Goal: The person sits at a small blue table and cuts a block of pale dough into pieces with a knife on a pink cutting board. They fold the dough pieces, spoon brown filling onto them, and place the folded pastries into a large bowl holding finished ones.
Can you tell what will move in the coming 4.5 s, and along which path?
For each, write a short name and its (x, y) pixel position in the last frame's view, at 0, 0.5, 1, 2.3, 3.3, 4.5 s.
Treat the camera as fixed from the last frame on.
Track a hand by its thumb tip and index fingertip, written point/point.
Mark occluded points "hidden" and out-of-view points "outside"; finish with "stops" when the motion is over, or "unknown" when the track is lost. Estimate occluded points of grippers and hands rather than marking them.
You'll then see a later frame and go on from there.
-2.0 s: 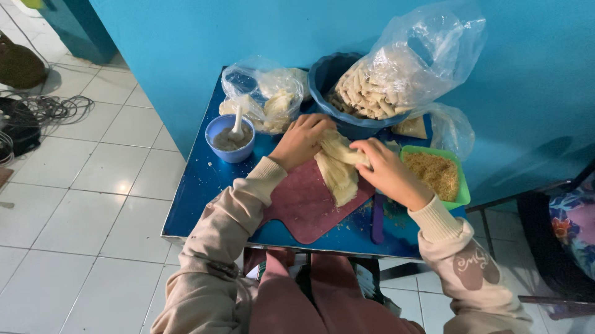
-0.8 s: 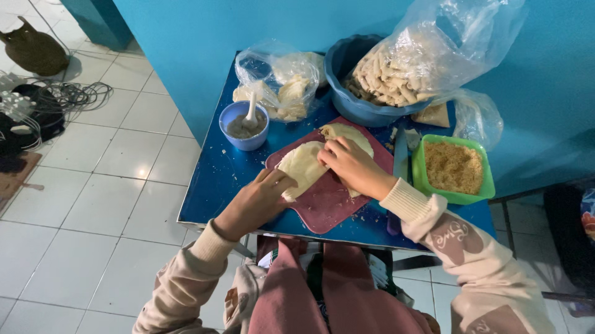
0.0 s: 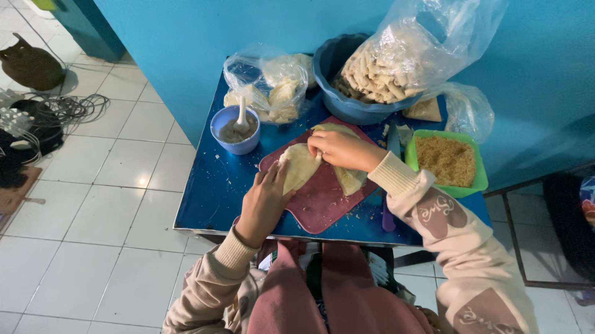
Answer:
thin pale dough sheet: hidden hidden hidden (337, 144) (354, 135) (298, 164)
left hand: (294, 195)/(285, 160) (309, 184)/(300, 154) (275, 160)/(279, 149) (306, 180)/(314, 154) (347, 151)/(335, 115) (279, 189)/(292, 173)
right hand: (322, 154)/(317, 153) (321, 155)/(317, 154) (324, 139)/(319, 137) (346, 153)/(348, 138) (376, 119)/(370, 114) (324, 150)/(318, 148)

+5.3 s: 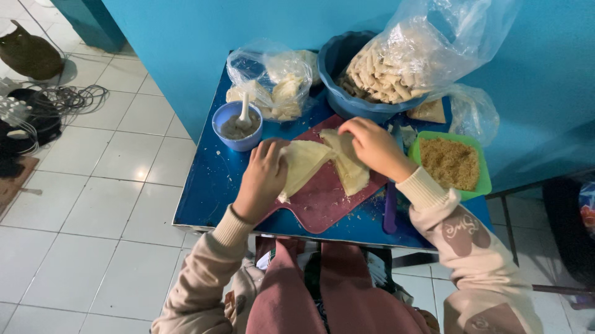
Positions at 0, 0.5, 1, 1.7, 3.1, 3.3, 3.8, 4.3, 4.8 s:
thin pale dough sheet: hidden hidden (338, 144) (346, 154) (298, 165) (299, 164) (302, 163) stops
left hand: (284, 162)/(286, 143) (315, 166)/(301, 137) (308, 160)/(301, 138) (329, 170)/(320, 122) (279, 194)/(287, 185) (289, 198)/(287, 185) (289, 195)/(285, 178) (291, 195)/(287, 175) (286, 184)/(288, 170)
right hand: (355, 139)/(343, 132) (346, 173)/(345, 150) (348, 162)/(346, 147) (368, 144)/(362, 137) (328, 157)/(322, 154) (339, 151)/(327, 148) (338, 183)/(343, 158) (348, 162)/(364, 147) (355, 152)/(363, 138)

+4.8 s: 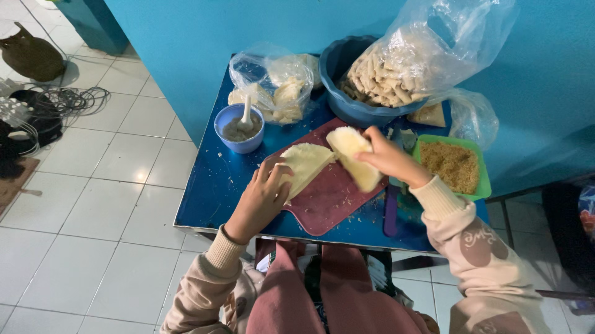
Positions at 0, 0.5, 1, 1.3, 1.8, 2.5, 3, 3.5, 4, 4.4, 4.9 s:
stack of pale dough sheets: (354, 158) (314, 149) (300, 164) (300, 166) (309, 162) stops
purple-handled knife: (392, 190) (392, 190) (392, 190) (392, 190) (393, 171) (402, 171) (315, 150) (314, 151) (316, 160) (317, 167) (349, 178)
left hand: (287, 186)/(289, 173) (290, 146)/(297, 137) (280, 163)/(278, 169) (282, 167)/(281, 160) (306, 161)/(304, 138) (310, 172)/(307, 141) (282, 175)/(295, 160) (285, 176)/(298, 161) (281, 172)/(292, 156) (294, 160)/(289, 150) (283, 158)/(279, 150)
right hand: (355, 155)/(363, 141) (319, 133)/(306, 116) (308, 140)/(302, 133) (306, 142)/(302, 137) (381, 194)/(396, 187) (408, 214)/(414, 183) (343, 216)/(333, 184) (347, 223)/(332, 187) (340, 218)/(332, 186) (342, 216)/(333, 185) (339, 218)/(323, 189)

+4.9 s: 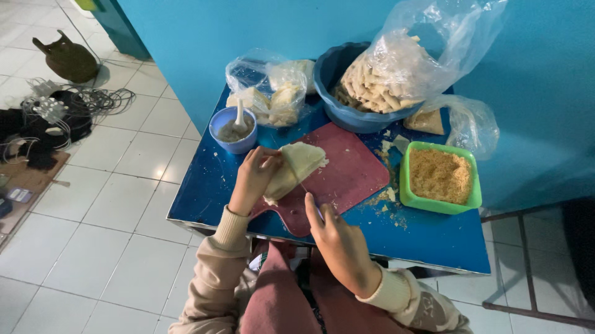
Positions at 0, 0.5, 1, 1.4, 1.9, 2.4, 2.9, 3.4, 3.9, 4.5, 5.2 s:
purple-handled knife: (299, 181) (304, 173) (306, 174) (307, 171) (302, 166) (297, 161) (294, 157) (308, 175) (301, 166) (291, 158) (310, 182)
left hand: (279, 161)/(275, 153) (280, 160)/(277, 154) (287, 161)/(282, 154) (289, 162)/(284, 154) (287, 162)/(285, 154) (291, 165)/(285, 153) (291, 164)/(283, 154) (291, 161)/(284, 151) (289, 165)/(284, 156) (291, 157)/(282, 150) (289, 160)/(281, 155)
right hand: (328, 222)/(311, 193) (331, 211)/(320, 185) (328, 206)/(338, 201) (331, 199)/(346, 198) (321, 188)/(333, 190) (323, 182)/(327, 182) (319, 181)/(322, 178) (326, 198)/(339, 199) (320, 193)/(332, 192) (319, 190)/(325, 177) (323, 202)/(336, 200)

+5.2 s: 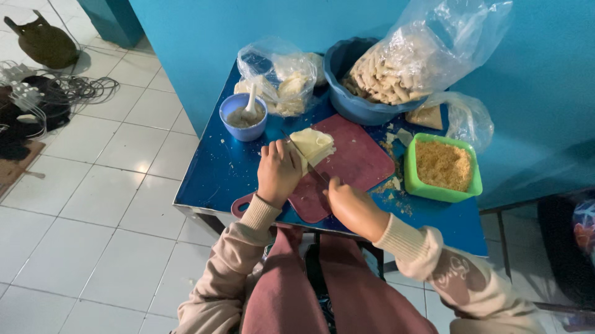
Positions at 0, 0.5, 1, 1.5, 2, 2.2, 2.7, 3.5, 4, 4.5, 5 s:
stack of pale dough sheets: (309, 150) (306, 150) (303, 158) (300, 158) (303, 160) (302, 162) (296, 173) (291, 176) (278, 175) (270, 170) (284, 179)
purple-handled knife: (314, 172) (299, 152) (319, 176) (298, 154) (317, 176) (330, 189) (396, 171) (384, 141) stops
left hand: (293, 150)/(285, 145) (293, 148)/(286, 150) (294, 150)/(287, 149) (292, 151)/(286, 148) (294, 149)/(286, 147) (293, 150)/(286, 146) (291, 161)/(276, 152) (299, 178)/(282, 150) (284, 172)/(270, 153) (270, 162)/(260, 149) (286, 169)/(276, 158)
right hand: (326, 192)/(338, 190) (321, 179)/(326, 172) (331, 191)/(343, 190) (322, 180)/(324, 176) (335, 197)/(345, 197) (354, 216)/(366, 212) (422, 216)/(427, 193) (370, 187)/(376, 177) (311, 173)/(294, 143) (314, 171)/(299, 149) (322, 158)/(301, 132)

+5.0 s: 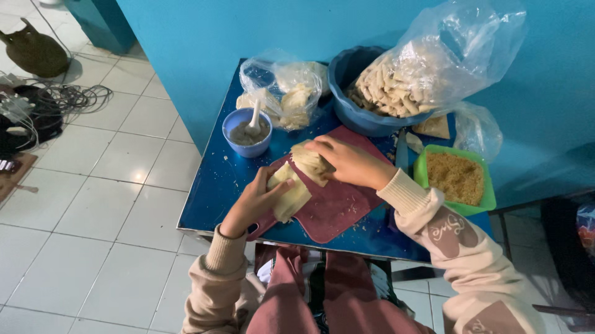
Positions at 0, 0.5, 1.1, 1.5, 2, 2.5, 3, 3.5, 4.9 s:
stack of pale dough sheets: (289, 193) (286, 193) (286, 194) (286, 194) (259, 171) (262, 167) (301, 155) (315, 109) hidden
cut stack of dough sheets: (310, 162) (309, 161) (309, 152) (307, 151) (303, 142) (288, 202) stops
small cut dough piece: hidden hidden (316, 172) (316, 172) (316, 172) (311, 168) (332, 162) (333, 101) hidden
small clear plastic bag of dough sheets: (280, 91) (280, 91) (280, 91) (280, 91) (280, 91) (280, 91) (280, 91) (280, 91) (293, 96)
left hand: (291, 183)/(280, 171) (287, 182)/(279, 170) (288, 184)/(280, 172) (288, 185)/(282, 172) (251, 161)/(247, 147) (257, 159)/(249, 142) (304, 148)/(286, 125) (313, 119)/(306, 87) (277, 61)/(288, 65)
right hand: (328, 170)/(306, 145) (315, 180)/(307, 145) (322, 161)/(314, 157) (325, 171)/(318, 160) (315, 153)/(307, 131) (322, 170)/(303, 156) (328, 168)/(330, 161) (336, 99)/(324, 84) (295, 87)/(281, 58)

